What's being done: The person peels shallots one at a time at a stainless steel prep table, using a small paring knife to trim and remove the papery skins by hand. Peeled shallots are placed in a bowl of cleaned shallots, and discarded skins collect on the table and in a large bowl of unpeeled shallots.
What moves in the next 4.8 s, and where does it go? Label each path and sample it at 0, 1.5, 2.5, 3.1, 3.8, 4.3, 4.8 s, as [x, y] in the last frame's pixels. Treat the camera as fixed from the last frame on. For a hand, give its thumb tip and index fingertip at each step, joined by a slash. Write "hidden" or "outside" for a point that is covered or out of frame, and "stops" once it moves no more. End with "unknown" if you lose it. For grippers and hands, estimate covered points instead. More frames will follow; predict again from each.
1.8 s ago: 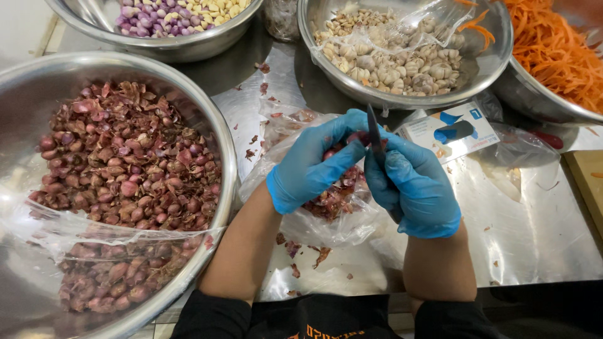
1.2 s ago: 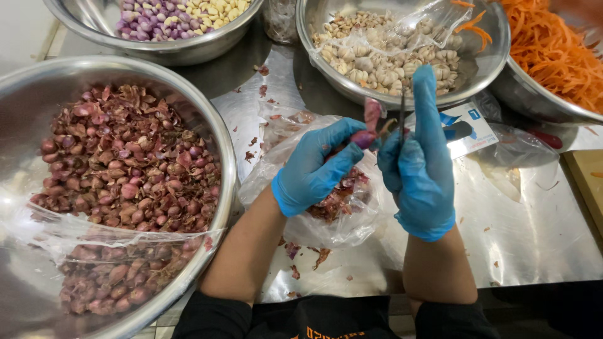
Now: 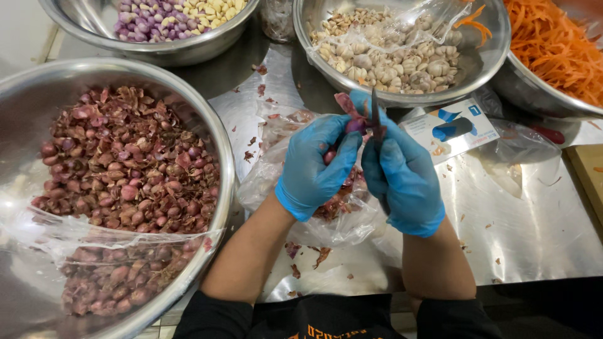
small paring knife: [377, 130] [365, 144] [349, 128] [349, 156] [346, 161] [358, 169] [347, 161]
small purple shallot: [355, 127] [348, 142] [340, 130] [346, 148] stops
left hand: [355, 135]/[357, 128] [348, 144]/[351, 133] [345, 135]/[350, 134] [350, 159]/[347, 147] [344, 159]/[343, 149] [351, 159]/[347, 145] [344, 161]/[341, 147]
right hand: [380, 143]/[363, 108] [368, 157]/[365, 110] [356, 151]/[353, 110] [361, 167]/[359, 112] [356, 175]/[345, 130] [366, 165]/[350, 125] [364, 179]/[355, 127]

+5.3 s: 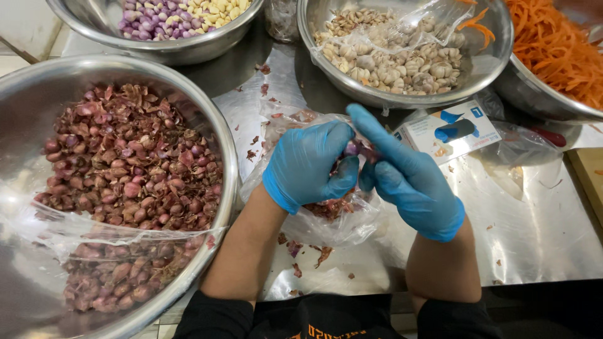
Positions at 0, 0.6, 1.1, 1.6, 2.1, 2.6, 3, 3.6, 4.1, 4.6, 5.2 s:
small paring knife: [365, 158] [363, 151] [348, 138] [347, 136] [357, 138] [353, 141] [357, 118] [362, 138] [368, 141] [379, 150] [364, 126]
small purple shallot: [351, 148] [348, 142] [342, 120] [345, 124] [344, 125] [344, 123] [348, 114] [345, 126] [345, 120] [348, 130] [350, 111]
left hand: [351, 156]/[343, 147] [349, 149]/[349, 137] [342, 135]/[339, 121] [347, 136]/[341, 126] [349, 131]/[341, 124] [346, 128]/[348, 121] [345, 123]/[337, 110] [361, 136]/[350, 125] [346, 122]/[345, 119] [343, 127]/[354, 117] [336, 117]/[341, 102]
right hand: [375, 168]/[361, 121] [370, 163]/[356, 121] [358, 156]/[350, 107] [363, 160]/[354, 113] [364, 147]/[354, 106] [360, 153]/[354, 103] [364, 142]/[362, 99] [365, 145]/[355, 109] [377, 143]/[357, 114] [400, 144]/[359, 127] [368, 140]/[365, 103]

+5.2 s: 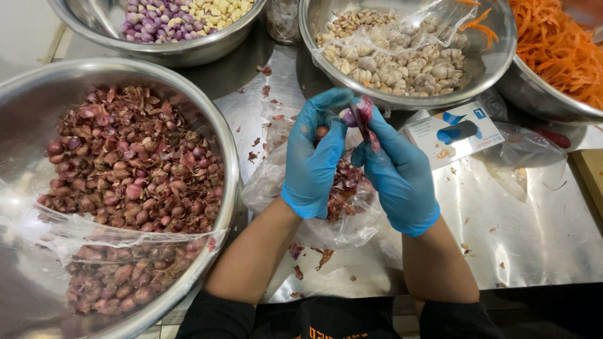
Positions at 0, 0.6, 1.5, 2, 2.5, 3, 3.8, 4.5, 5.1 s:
small paring knife: [364, 132] [373, 150] [374, 159] [380, 145] [364, 148] [393, 145] [402, 131] [432, 147] [451, 167]
small purple shallot: [350, 117] [352, 125] [355, 142] [360, 148] [365, 140] [364, 145] [353, 132] [376, 155] hidden
reddish-brown unpeeled shallots: [321, 133] [322, 141] [324, 153] [331, 170] [335, 164] [335, 168] [327, 149] hidden hidden
left hand: [336, 123]/[341, 108] [347, 128]/[358, 121] [363, 154]/[358, 128] [367, 162]/[360, 136] [359, 149]/[366, 131] [370, 154]/[367, 131] [354, 137]/[358, 122] [372, 149]/[381, 138] [229, 7]/[245, 13]
right hand: [368, 146]/[365, 108] [379, 144]/[365, 116] [380, 176]/[380, 110] [387, 153]/[376, 113] [376, 163]/[377, 119] [399, 160]/[409, 107] [401, 153]/[395, 109] [411, 142]/[416, 131] [424, 160]/[437, 149]

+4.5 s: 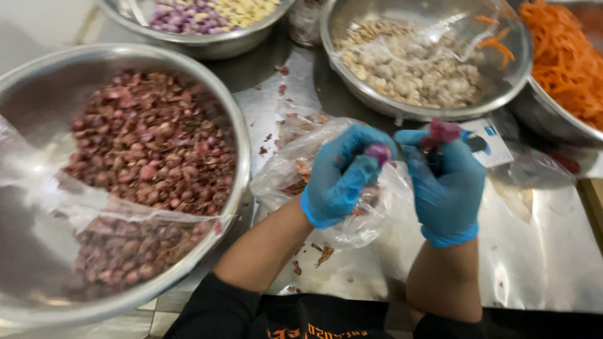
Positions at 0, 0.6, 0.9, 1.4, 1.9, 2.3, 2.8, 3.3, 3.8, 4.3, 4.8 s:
small paring knife: [432, 151] [448, 171] [390, 174] [361, 169] [354, 201] [358, 198] [356, 173] [380, 125] [337, 160] [335, 149] [336, 159]
reddish-brown unpeeled shallots: hidden hidden [286, 72] hidden hidden hidden hidden [324, 161] hidden hidden hidden
left hand: [374, 146]/[384, 137] [255, 6]/[268, 13] [265, 31]/[279, 51] [361, 145]/[360, 160] [351, 137]/[353, 161] [356, 147]/[350, 169] [325, 117]/[337, 136] [327, 124]/[334, 128] [324, 119]/[342, 128] [319, 131]/[334, 127] [324, 142]/[332, 131]
right hand: [413, 145]/[418, 134] [423, 162]/[436, 153] [379, 195]/[402, 148] [360, 191]/[368, 164] [379, 159]/[365, 139] [352, 179]/[365, 171] [367, 184]/[367, 163] [391, 155]/[382, 128] [355, 172]/[356, 127] [349, 170]/[350, 120] [345, 176]/[348, 123]

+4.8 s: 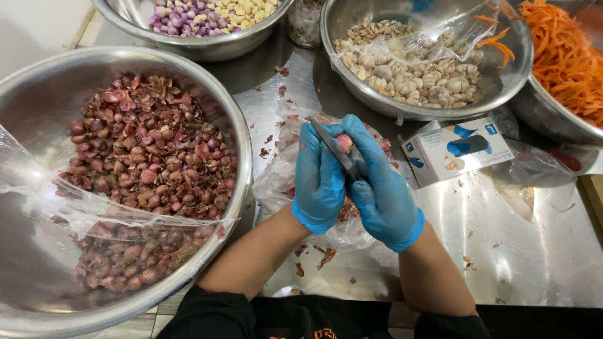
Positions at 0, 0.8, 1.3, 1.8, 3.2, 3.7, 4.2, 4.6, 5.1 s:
small paring knife: [346, 162] [349, 169] [374, 159] [375, 137] [349, 152] [347, 143] [364, 156] [380, 146] [363, 162]
pinkish shallot: [344, 143] [352, 155] [360, 166] [351, 141] [342, 133] [341, 136] [340, 139] [339, 138] [347, 142]
left hand: [333, 145]/[342, 134] [348, 160]/[356, 152] [359, 164]/[366, 154] [332, 127]/[342, 130] [345, 138]/[350, 136] [342, 138]/[350, 135] [340, 135]/[359, 129] [342, 139]/[347, 128] [359, 162]/[364, 137]
right hand: [355, 179]/[358, 126] [356, 182]/[365, 139] [378, 188]/[370, 157] [377, 164]/[366, 152] [363, 173]/[363, 128] [358, 164]/[358, 127] [376, 164]/[360, 131] [388, 160]/[377, 123] [382, 183]/[371, 145]

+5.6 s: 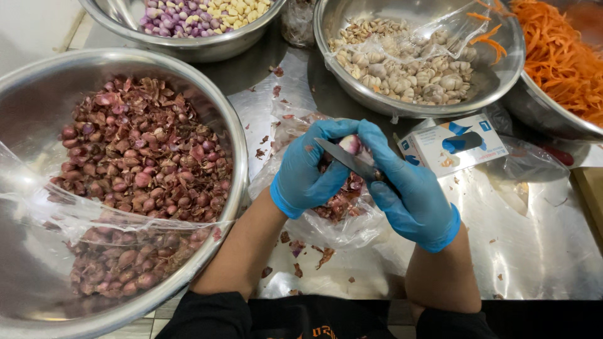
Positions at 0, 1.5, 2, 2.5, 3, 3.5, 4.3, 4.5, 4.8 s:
small paring knife: [362, 168] [368, 147] [364, 139] [408, 134] [366, 168] [371, 158] [406, 137] [425, 131] [380, 168]
pinkish shallot: [351, 145] [338, 131] [355, 140] [352, 141] [353, 144] [349, 149] [352, 143] [353, 140] [359, 145]
left hand: [349, 149]/[354, 126] [331, 135]/[342, 116] [345, 135]/[363, 135] [348, 146]/[356, 134] [352, 155]/[360, 132] [349, 156]/[362, 138] [359, 149]/[363, 126] [362, 157]/[360, 131] [366, 166]/[362, 134]
right hand: [377, 181]/[372, 132] [377, 156]/[364, 124] [381, 162]/[368, 130] [416, 156]/[399, 121] [383, 186]/[374, 141] [390, 184]/[373, 150] [410, 158]/[407, 116] [423, 157]/[429, 108] [402, 186]/[391, 129]

